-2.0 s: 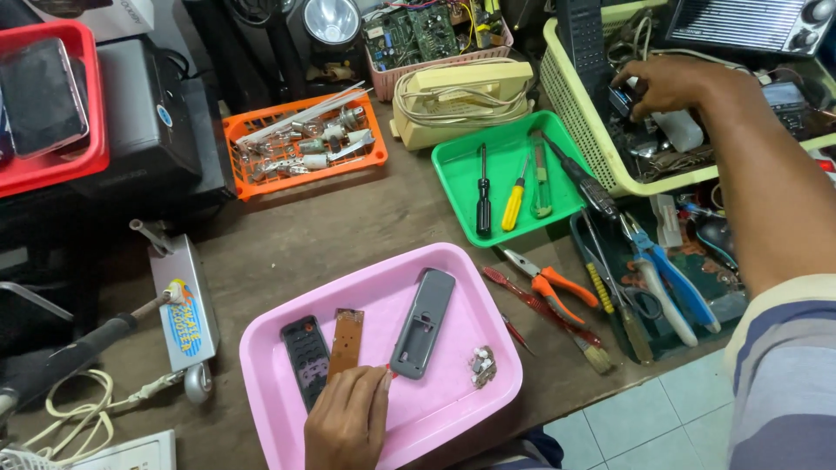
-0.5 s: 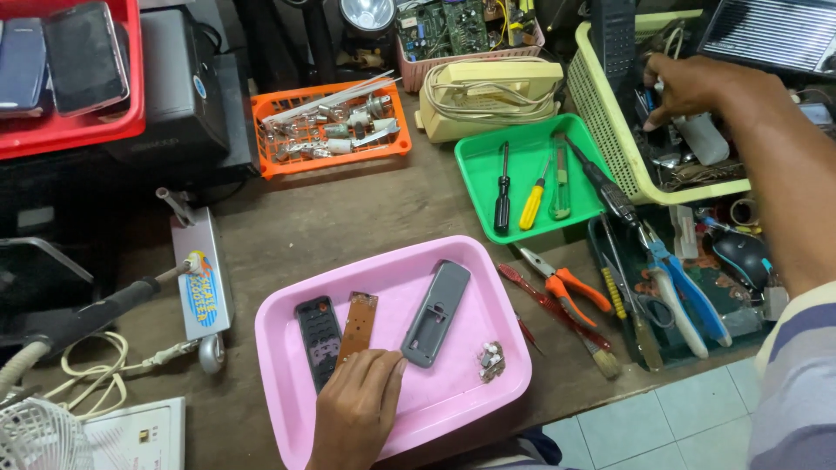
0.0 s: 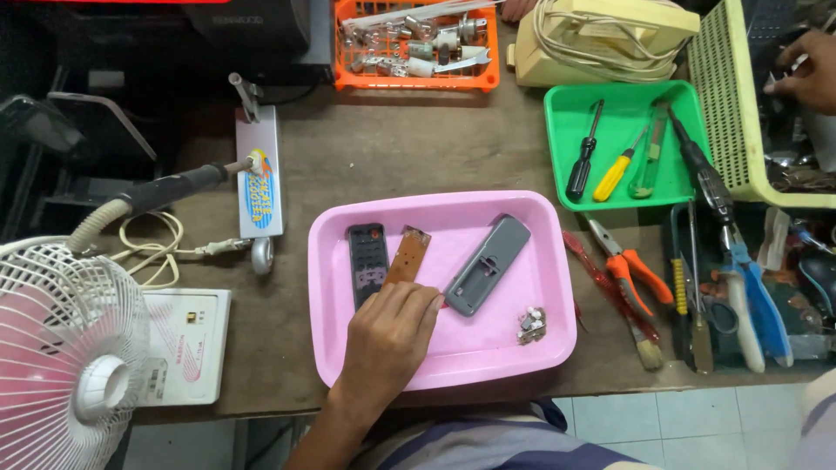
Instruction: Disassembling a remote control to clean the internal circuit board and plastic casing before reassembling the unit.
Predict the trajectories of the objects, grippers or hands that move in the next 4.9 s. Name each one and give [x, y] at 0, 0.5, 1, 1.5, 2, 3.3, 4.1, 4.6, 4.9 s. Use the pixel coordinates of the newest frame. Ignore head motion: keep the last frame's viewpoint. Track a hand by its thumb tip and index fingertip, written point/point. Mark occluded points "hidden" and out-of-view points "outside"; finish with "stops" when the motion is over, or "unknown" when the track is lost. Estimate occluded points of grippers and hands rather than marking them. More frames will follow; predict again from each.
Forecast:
small blue battery: [766, 103] [745, 128] [498, 318] [501, 293] [470, 284] [469, 302] [465, 285] [463, 289] [528, 250]
left hand: [436, 296]/[435, 300] [479, 320]/[480, 313] [488, 336]/[487, 324] [467, 324]/[456, 307] [467, 324]/[451, 293] [457, 295]/[459, 283] [467, 319]/[454, 289] stops
right hand: [760, 92]/[781, 65] [671, 189]/[677, 174] [536, 290]/[513, 293] [519, 289]/[515, 278] [483, 277]/[479, 268] [478, 309]/[476, 299] [484, 283]/[477, 281] [488, 289]/[476, 280] [559, 258]/[540, 243]

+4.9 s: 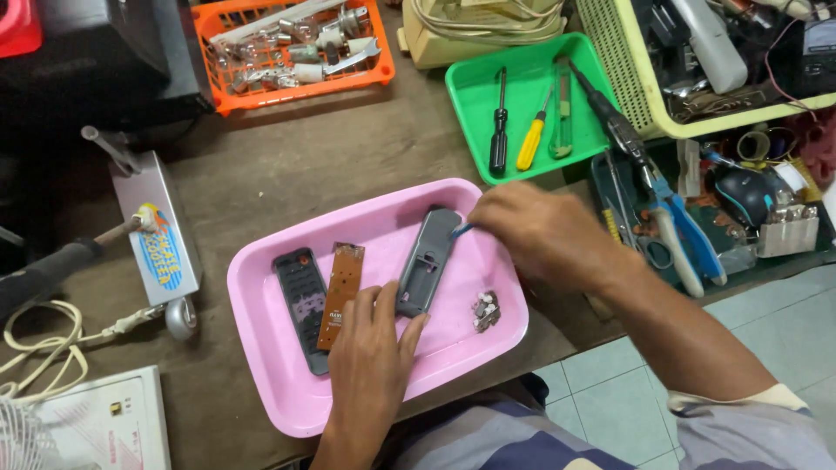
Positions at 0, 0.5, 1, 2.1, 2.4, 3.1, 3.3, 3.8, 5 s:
small blue battery: [461, 231] [711, 12] [666, 13] hidden hidden hidden hidden hidden hidden
light gray remote control: [709, 43] [709, 43] hidden outside [467, 159] [281, 252] [301, 243] [345, 234] [328, 242]
light gray battery cover: hidden hidden hidden hidden [519, 171] [341, 265] [350, 262] [373, 262] [454, 192]
left hand: [423, 317]/[396, 286] [375, 328]/[365, 313] [379, 326]/[370, 311] [403, 321]/[408, 305] [394, 243]/[416, 198] [286, 214]/[347, 203] [301, 208]/[348, 198] [338, 211]/[374, 213] [320, 208]/[348, 217]
right hand: [493, 232]/[471, 221] [725, 18]/[730, 12] [673, 16]/[680, 11] [741, 37]/[788, 5] [501, 188]/[521, 139] [354, 248]/[338, 230] [360, 246]/[344, 231] [394, 271]/[405, 255] [471, 177]/[468, 162]

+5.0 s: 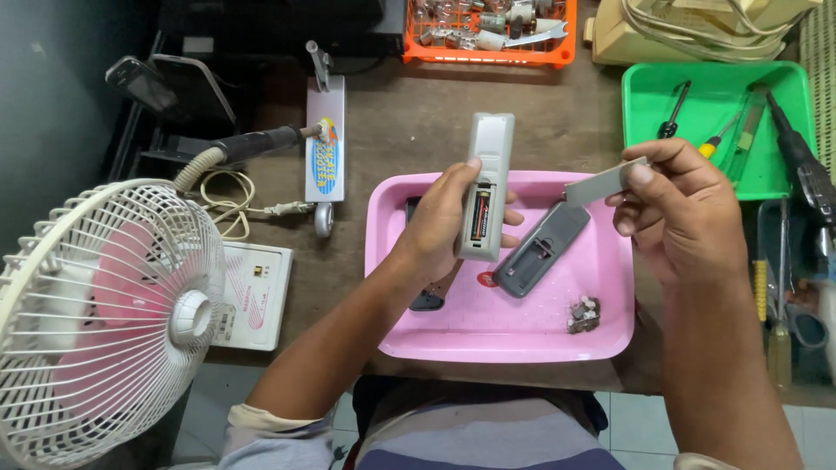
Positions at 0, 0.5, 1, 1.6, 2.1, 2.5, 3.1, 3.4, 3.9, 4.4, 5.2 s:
light gray remote control: [486, 187] [495, 192] [502, 195] [493, 203] [499, 203] [513, 209] [512, 217] [511, 217] [513, 217] [519, 215] [698, 197]
light gray battery cover: [606, 183] [610, 204] [599, 207] [581, 223] [570, 239] [539, 237] [519, 259] [514, 253] [515, 253] [517, 258] hidden
left hand: [475, 161]/[492, 178] [483, 208]/[508, 182] [487, 219]/[513, 192] [482, 223]/[505, 195] [492, 222]/[511, 202] [505, 211]/[527, 210] [518, 200]/[542, 218] [504, 192]/[518, 217] [510, 192]/[522, 213] [541, 252]/[540, 213] [552, 307]/[551, 226]
right hand: [633, 172]/[633, 158] [637, 197]/[642, 185] [628, 210]/[630, 194] [611, 223]/[611, 207] [603, 243]/[606, 219] [539, 245]/[527, 222] [526, 230]/[524, 212] [517, 286]/[525, 225] [513, 286]/[528, 225] [558, 270]/[569, 224] [694, 270]/[700, 205]

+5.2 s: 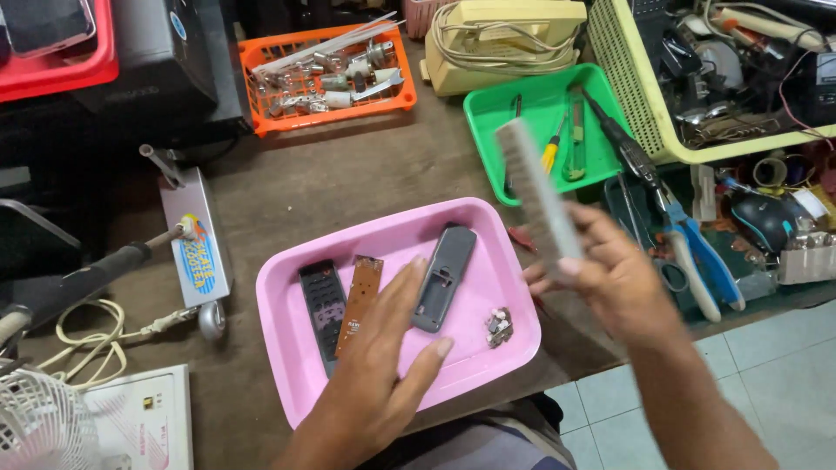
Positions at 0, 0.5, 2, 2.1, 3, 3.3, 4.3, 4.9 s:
light gray remote control: [541, 202] [719, 17] hidden hidden hidden hidden hidden hidden
brown circuit board: [359, 305] [359, 305] [359, 305] [359, 305] [359, 305] [360, 294] [362, 268] [361, 279]
left hand: [443, 345]/[422, 268] [274, 364]/[250, 332] [278, 368]/[266, 379] [279, 370]/[274, 375] [430, 311]/[436, 302] [386, 269]/[384, 295] [362, 286]/[361, 289] [371, 292]/[351, 270]
right hand: [556, 267]/[547, 207] [767, 16]/[744, 19] unknown

